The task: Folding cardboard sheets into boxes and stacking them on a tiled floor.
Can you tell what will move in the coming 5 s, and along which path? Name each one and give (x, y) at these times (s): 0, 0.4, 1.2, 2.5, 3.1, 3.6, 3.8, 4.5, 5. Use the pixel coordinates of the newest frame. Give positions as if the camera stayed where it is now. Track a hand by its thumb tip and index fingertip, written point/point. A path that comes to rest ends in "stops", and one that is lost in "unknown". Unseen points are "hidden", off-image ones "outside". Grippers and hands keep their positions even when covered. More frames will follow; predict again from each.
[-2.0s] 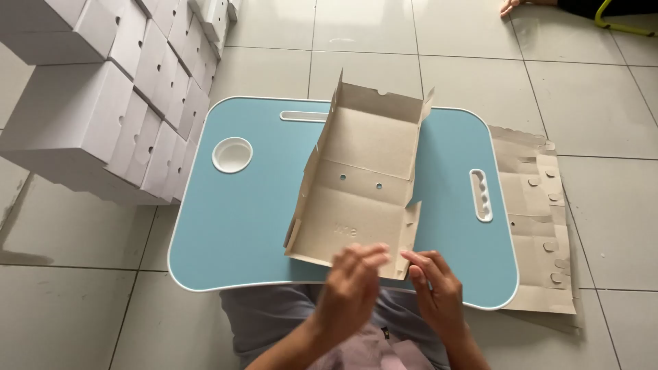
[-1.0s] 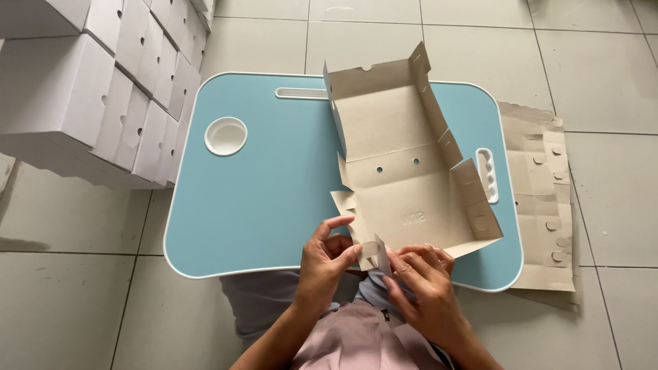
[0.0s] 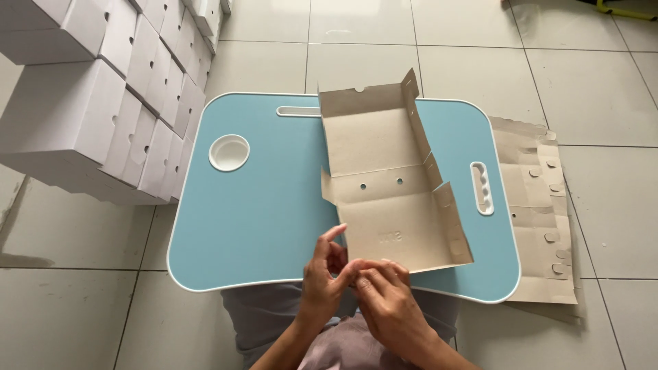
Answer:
white cardboard box with hinged lid: (385, 183) (374, 181) (371, 168) (377, 174) (377, 175) (386, 178) (382, 179) (392, 176) (397, 177)
left hand: (361, 263)/(345, 226) (327, 226)/(324, 199) (416, 143)/(415, 151) (414, 195)/(426, 182) (428, 207)/(438, 170) (302, 198)/(302, 195) (334, 198)/(326, 202) (336, 209)/(345, 204) (344, 216)/(347, 207)
right hand: (356, 294)/(351, 277) (441, 233)/(445, 217) (429, 199)/(424, 203) (435, 193)/(434, 198) (428, 188)/(430, 187) (446, 183)/(449, 173) (408, 173)/(404, 160) (356, 144)/(349, 159) (365, 212)/(358, 205)

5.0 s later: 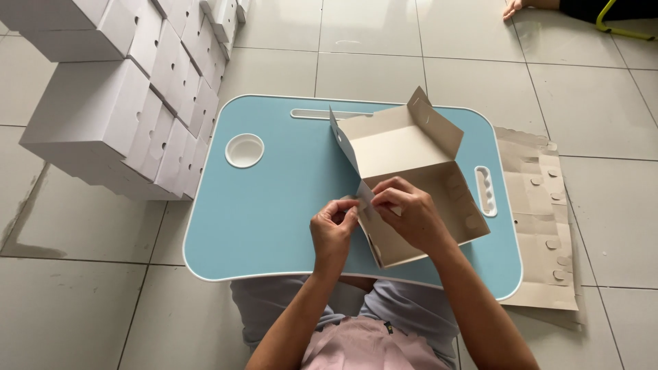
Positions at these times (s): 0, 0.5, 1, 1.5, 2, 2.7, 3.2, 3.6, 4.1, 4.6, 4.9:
white cardboard box with hinged lid: (409, 177) (412, 181) (412, 181) (406, 180) (385, 179) (385, 179) (381, 175) (378, 165) (353, 172) (355, 159) (360, 159)
left hand: (357, 213)/(360, 205) (365, 216)/(366, 209) (364, 216)/(370, 205) (357, 204)/(345, 182) (336, 186)/(336, 147) (330, 149)/(300, 124) (339, 155)/(335, 153) (309, 165)/(290, 149) (428, 167)/(447, 153) (411, 161)/(414, 156) (417, 161)/(421, 155)
right hand: (378, 210)/(372, 203) (380, 214)/(374, 199) (383, 215)/(375, 203) (367, 224)/(357, 210) (468, 127)/(462, 116) (441, 137)/(420, 136) (428, 160)/(442, 134) (409, 173)/(451, 142) (395, 191)/(421, 167) (434, 170)/(426, 167) (435, 169)/(429, 167)

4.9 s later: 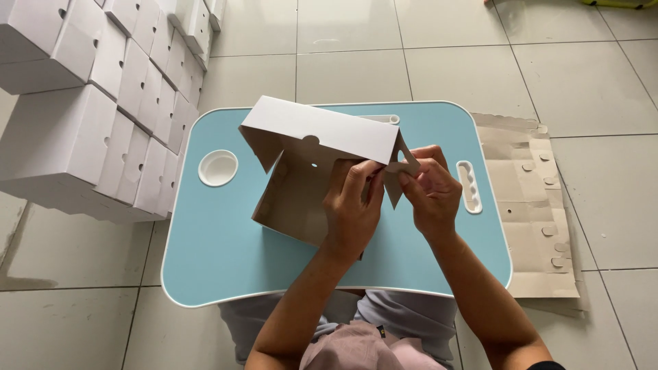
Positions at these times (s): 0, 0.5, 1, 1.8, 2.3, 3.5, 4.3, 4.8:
white cardboard box with hinged lid: (321, 170) (322, 167) (324, 169) (327, 169) (364, 180) (373, 194) (391, 185) (391, 179)
left hand: (379, 168)/(380, 162) (384, 173)/(382, 174) (391, 178)/(395, 181) (391, 191)/(396, 174) (321, 181)/(278, 126) (328, 206)/(321, 202) (338, 199)/(337, 196) (339, 197)/(335, 197)
right hand: (400, 173)/(396, 171) (394, 174)/(397, 172) (392, 176)/(395, 172) (385, 189)/(395, 168) (436, 147)/(443, 139) (364, 191)/(377, 205) (361, 206)/(353, 201) (353, 204)/(351, 192)

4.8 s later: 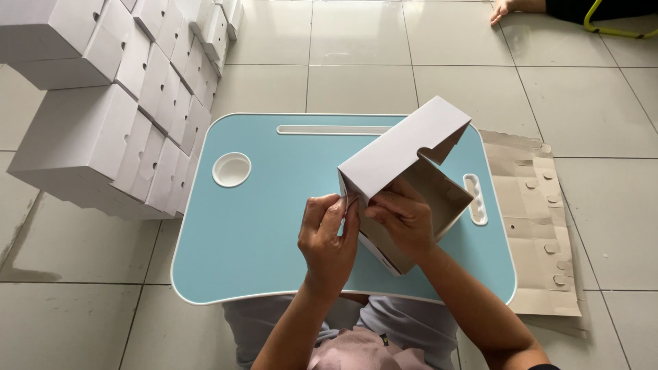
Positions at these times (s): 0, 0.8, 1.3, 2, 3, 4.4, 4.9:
white cardboard box with hinged lid: (406, 185) (409, 184) (389, 181) (379, 174) (381, 210) (188, 236) (74, 199)
left hand: (355, 200)/(352, 199) (377, 209)/(367, 217) (353, 184)/(310, 145) (316, 177)/(312, 150) (357, 203)/(353, 164) (161, 261)/(122, 243) (34, 252)/(16, 250)
right hand: (367, 207)/(365, 196) (374, 204)/(371, 189) (438, 177)/(427, 171) (425, 159)/(420, 164) (411, 184)/(407, 149) (217, 206)/(199, 199) (234, 184)/(220, 172)

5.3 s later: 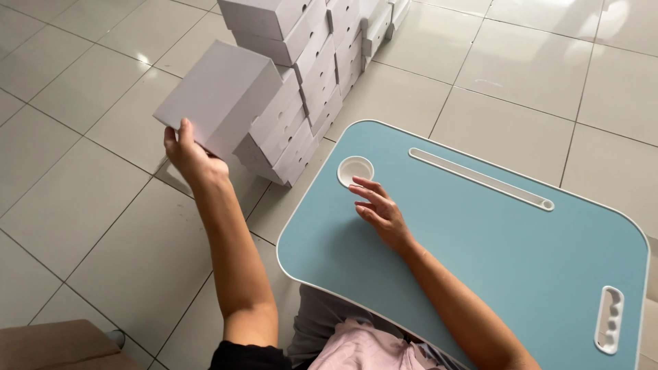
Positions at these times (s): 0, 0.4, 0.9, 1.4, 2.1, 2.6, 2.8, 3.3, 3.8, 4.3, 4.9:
white cardboard box with hinged lid: (218, 98) (237, 85) (249, 89) stops
flat die-cut cardboard sheet: outside outside outside outside outside outside outside outside (519, 319) (483, 300) (514, 327)
left hand: (186, 111)/(169, 119) (210, 89)/(194, 99) (355, 218)/(346, 191) (488, 268)/(494, 236) unknown
right hand: (355, 206)/(347, 188) (353, 208)/(345, 191) (370, 222)/(368, 201) (558, 273)/(572, 255) (609, 358)/(601, 350) outside outside (581, 303)/(578, 288) (465, 312)/(471, 277) outside/(479, 345) (526, 354)/(558, 333)

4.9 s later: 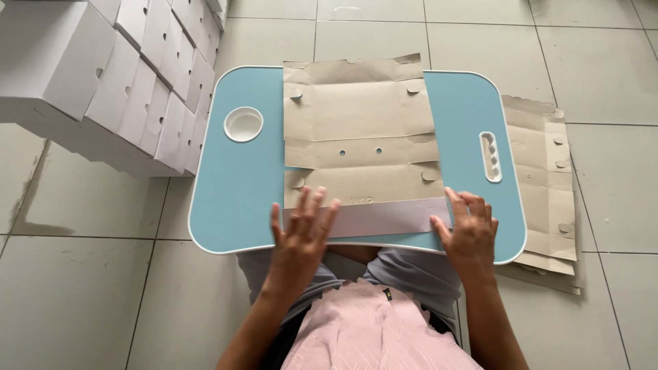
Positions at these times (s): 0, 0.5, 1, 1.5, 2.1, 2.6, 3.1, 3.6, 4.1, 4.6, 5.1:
flat die-cut cardboard sheet: (360, 152) (360, 153) (362, 153) (360, 151) (362, 159) (372, 157) (371, 151) (373, 155) (370, 154) (372, 166) (373, 156)
left hand: (325, 232)/(339, 204) (349, 256)/(356, 226) (313, 234)/(324, 211) (330, 233)/(342, 212) (302, 245)/(313, 223) (303, 199)/(301, 207) (353, 180)/(355, 143) (373, 196)/(380, 171) (372, 193)/(378, 170) (370, 198)/(378, 172) (373, 151)/(376, 122)
right hand: (433, 218)/(446, 191) (353, 263)/(367, 213) (395, 235)/(383, 218) (358, 246)/(367, 210) (412, 251)/(411, 220) (460, 199)/(461, 189) (431, 151)/(451, 128) (381, 134)/(370, 116) (376, 103)/(380, 88) (370, 128)/(384, 135) (379, 127)/(382, 125)

